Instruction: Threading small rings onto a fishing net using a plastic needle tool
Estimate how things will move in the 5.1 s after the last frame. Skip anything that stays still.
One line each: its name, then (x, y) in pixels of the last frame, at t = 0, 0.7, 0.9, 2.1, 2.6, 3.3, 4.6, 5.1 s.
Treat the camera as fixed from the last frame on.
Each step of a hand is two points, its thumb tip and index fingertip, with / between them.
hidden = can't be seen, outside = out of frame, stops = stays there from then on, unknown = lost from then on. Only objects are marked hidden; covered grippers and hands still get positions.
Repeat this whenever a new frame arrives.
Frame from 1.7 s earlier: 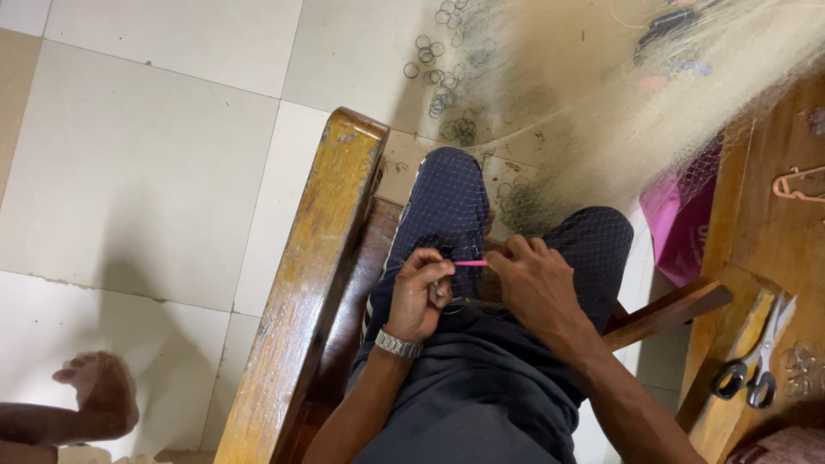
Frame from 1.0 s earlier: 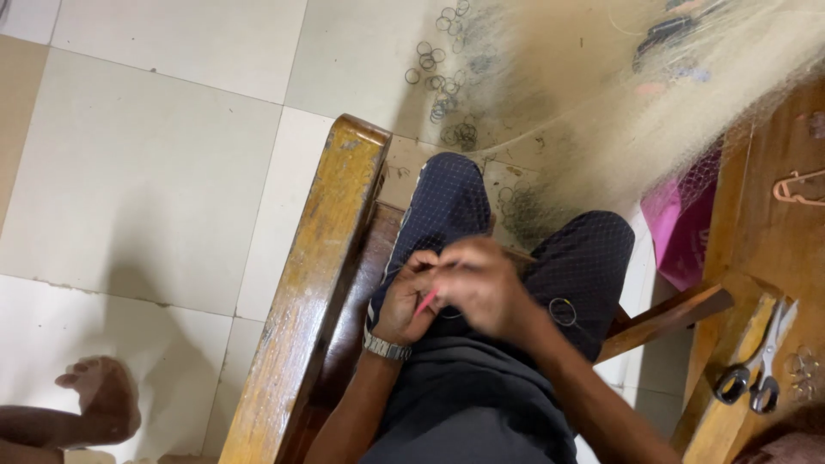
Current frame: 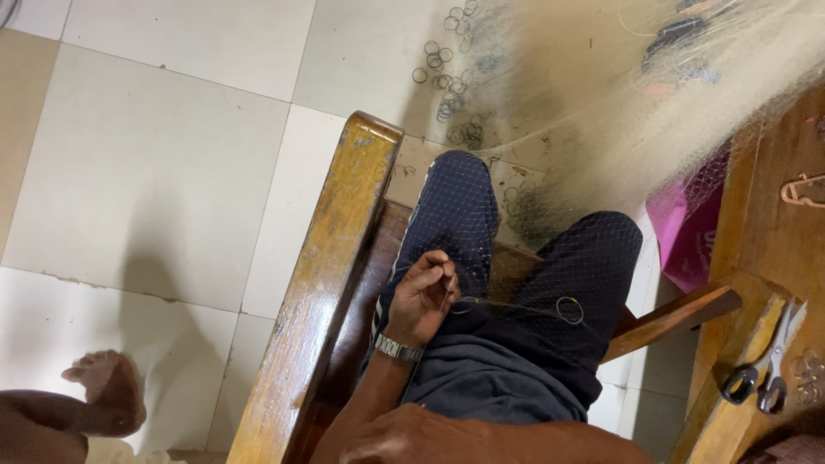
pink plastic netting needle: hidden hidden (231, 453) (497, 272) (488, 292) (458, 256) (474, 255) (505, 245)
left hand: (443, 268)/(444, 258) (455, 275)/(447, 262) (458, 281)/(446, 261) (457, 271)/(446, 260) stops
right hand: (373, 457)/(354, 462) outside/(263, 445) (259, 425)/(247, 433) (510, 278)/(499, 265) (498, 301)/(486, 286) (464, 264)/(464, 249) (488, 250)/(465, 247) (484, 255)/(478, 269)

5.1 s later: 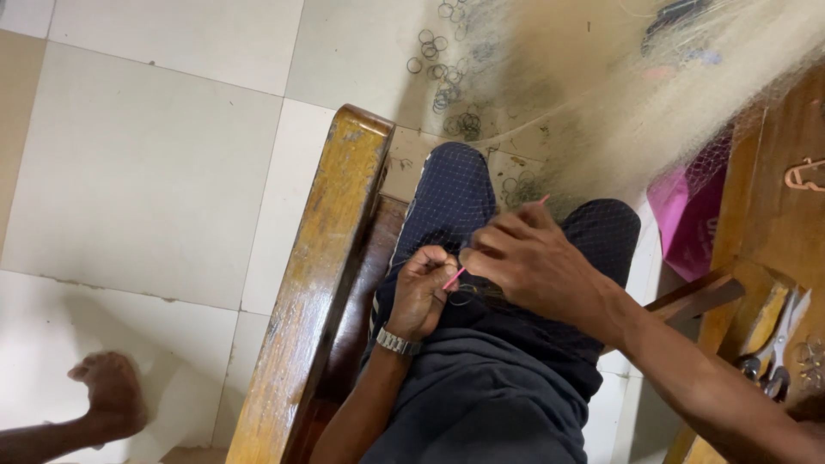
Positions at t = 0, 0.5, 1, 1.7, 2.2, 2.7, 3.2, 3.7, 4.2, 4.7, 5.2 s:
pink plastic netting needle: (496, 241) (516, 227) (496, 237) (504, 231) (507, 230) (499, 231) (503, 225) (508, 227) (511, 235) (513, 238) (477, 252)
right hand: (475, 252)/(470, 266) (492, 239)/(484, 240) (477, 250)/(476, 259) (484, 242)/(476, 247) (489, 241)/(477, 245) (478, 247)/(476, 254) (483, 243)/(481, 246) (494, 229)/(485, 244) (489, 247)/(478, 246) (489, 244)/(482, 249) (461, 274)/(466, 278)

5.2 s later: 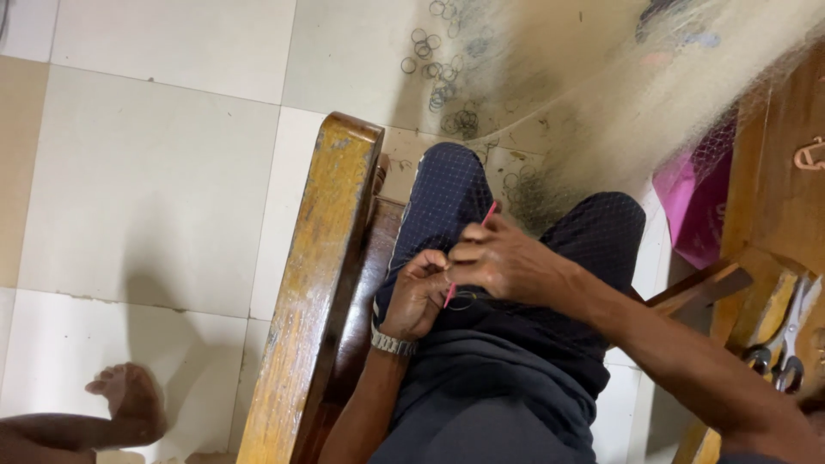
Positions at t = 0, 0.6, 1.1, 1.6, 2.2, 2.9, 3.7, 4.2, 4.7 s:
pink plastic netting needle: (470, 254) (390, 407) hidden hidden (333, 354) (497, 262) (419, 272) (393, 408) (385, 442)
left hand: (453, 274)/(444, 263) (439, 273)/(442, 263) (440, 279)/(433, 261) (430, 280)/(430, 267) (438, 278)/(433, 271) (439, 261)/(441, 265) (442, 264)/(437, 271) (439, 273)/(440, 258) (460, 287)/(455, 259)
right hand: (456, 277)/(461, 280) (396, 377)/(384, 361) unknown

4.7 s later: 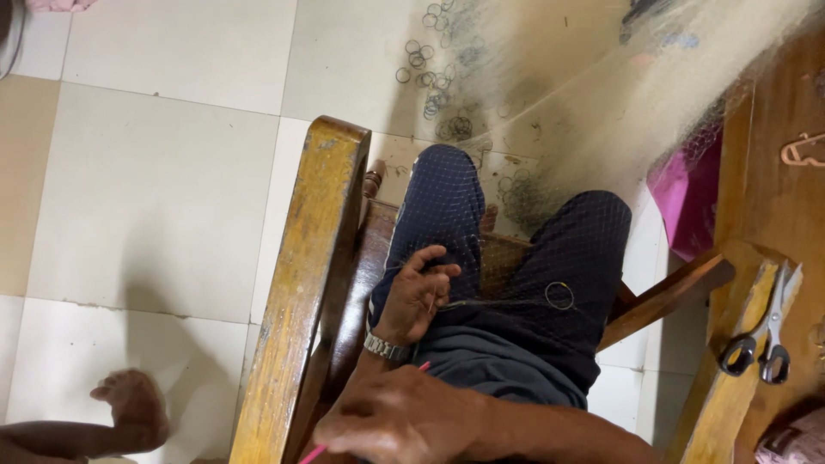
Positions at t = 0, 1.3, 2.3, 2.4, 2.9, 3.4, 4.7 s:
pink plastic netting needle: (363, 415) (471, 278) (455, 273) (438, 270) (453, 272) (437, 273) (220, 365)
left hand: (448, 280)/(444, 253) (443, 272)/(435, 263) (443, 273)/(438, 264) (444, 274)/(439, 265) (442, 277)/(439, 263) (443, 274)/(437, 265) (447, 291)/(436, 275)
right hand: (334, 448)/(319, 442) (477, 299)/(462, 294) (463, 276)/(459, 265) (444, 273)/(440, 263) (470, 274)/(464, 259) (462, 275)/(463, 274) (288, 328)/(254, 336)

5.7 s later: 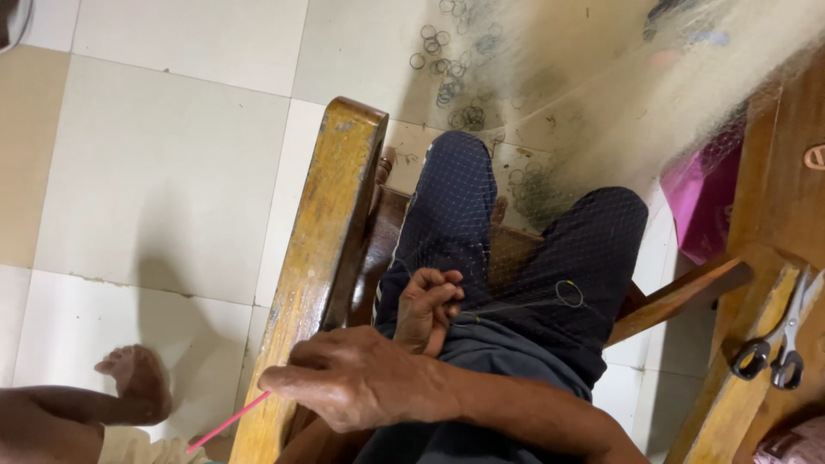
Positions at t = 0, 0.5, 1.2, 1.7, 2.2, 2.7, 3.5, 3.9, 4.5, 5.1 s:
pink plastic netting needle: (235, 419) (212, 401) (216, 398) (466, 198) (472, 280) (469, 291) (474, 285) (474, 284) (441, 249) (416, 220)
translucent fishing net: (601, 111) (562, 111) (572, 113) (568, 109) (572, 109) (575, 108) (579, 109) (581, 108) (587, 109) (591, 107)
left hand: (452, 290)/(440, 283) (449, 286)/(430, 281) (443, 276)/(428, 279) (445, 273)/(426, 277) (445, 273)/(427, 275) (445, 275)/(429, 273) (445, 274)/(426, 273) (447, 275)/(431, 276) (458, 270)/(447, 266) (458, 261)/(452, 265)
right hand: (290, 371)/(271, 382) (269, 359)/(244, 371) (270, 364)/(250, 369) (476, 206)/(466, 197) (493, 289)/(480, 279) (493, 302)/(480, 282) (500, 307)/(483, 283) (497, 304)/(482, 283) (459, 263)/(455, 239) (426, 219)/(424, 209)

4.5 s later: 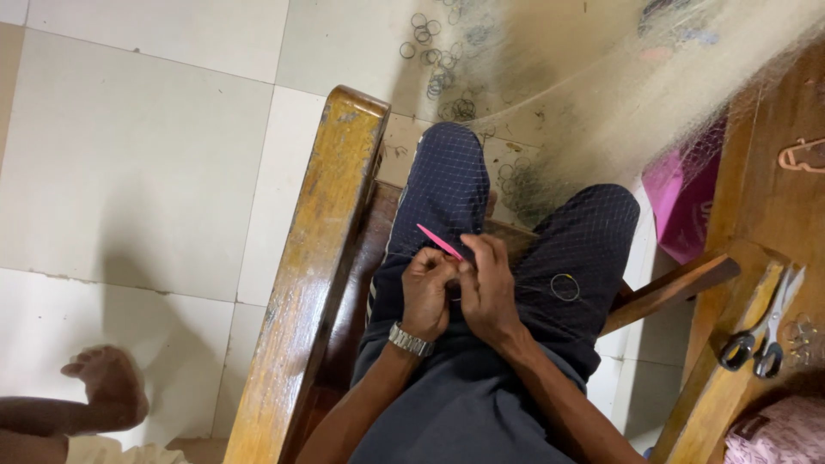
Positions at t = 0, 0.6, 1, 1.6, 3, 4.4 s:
pink plastic netting needle: (447, 247) (422, 218) (370, 234) (254, 421) (487, 264) (519, 71)
translucent fishing net: (594, 107) (600, 105) (601, 110) (601, 113) (577, 102) (572, 102)
left hand: (459, 268)/(448, 264) (460, 260)/(455, 263) (451, 270)/(441, 265) (430, 279)/(431, 277) (444, 260)/(443, 260) (436, 258)/(441, 261)
right hand: (466, 262)/(461, 238) (432, 218)/(430, 207) (382, 252)/(363, 245) (275, 424)/(256, 400) (501, 262)/(489, 259) (521, 56)/(522, 67)

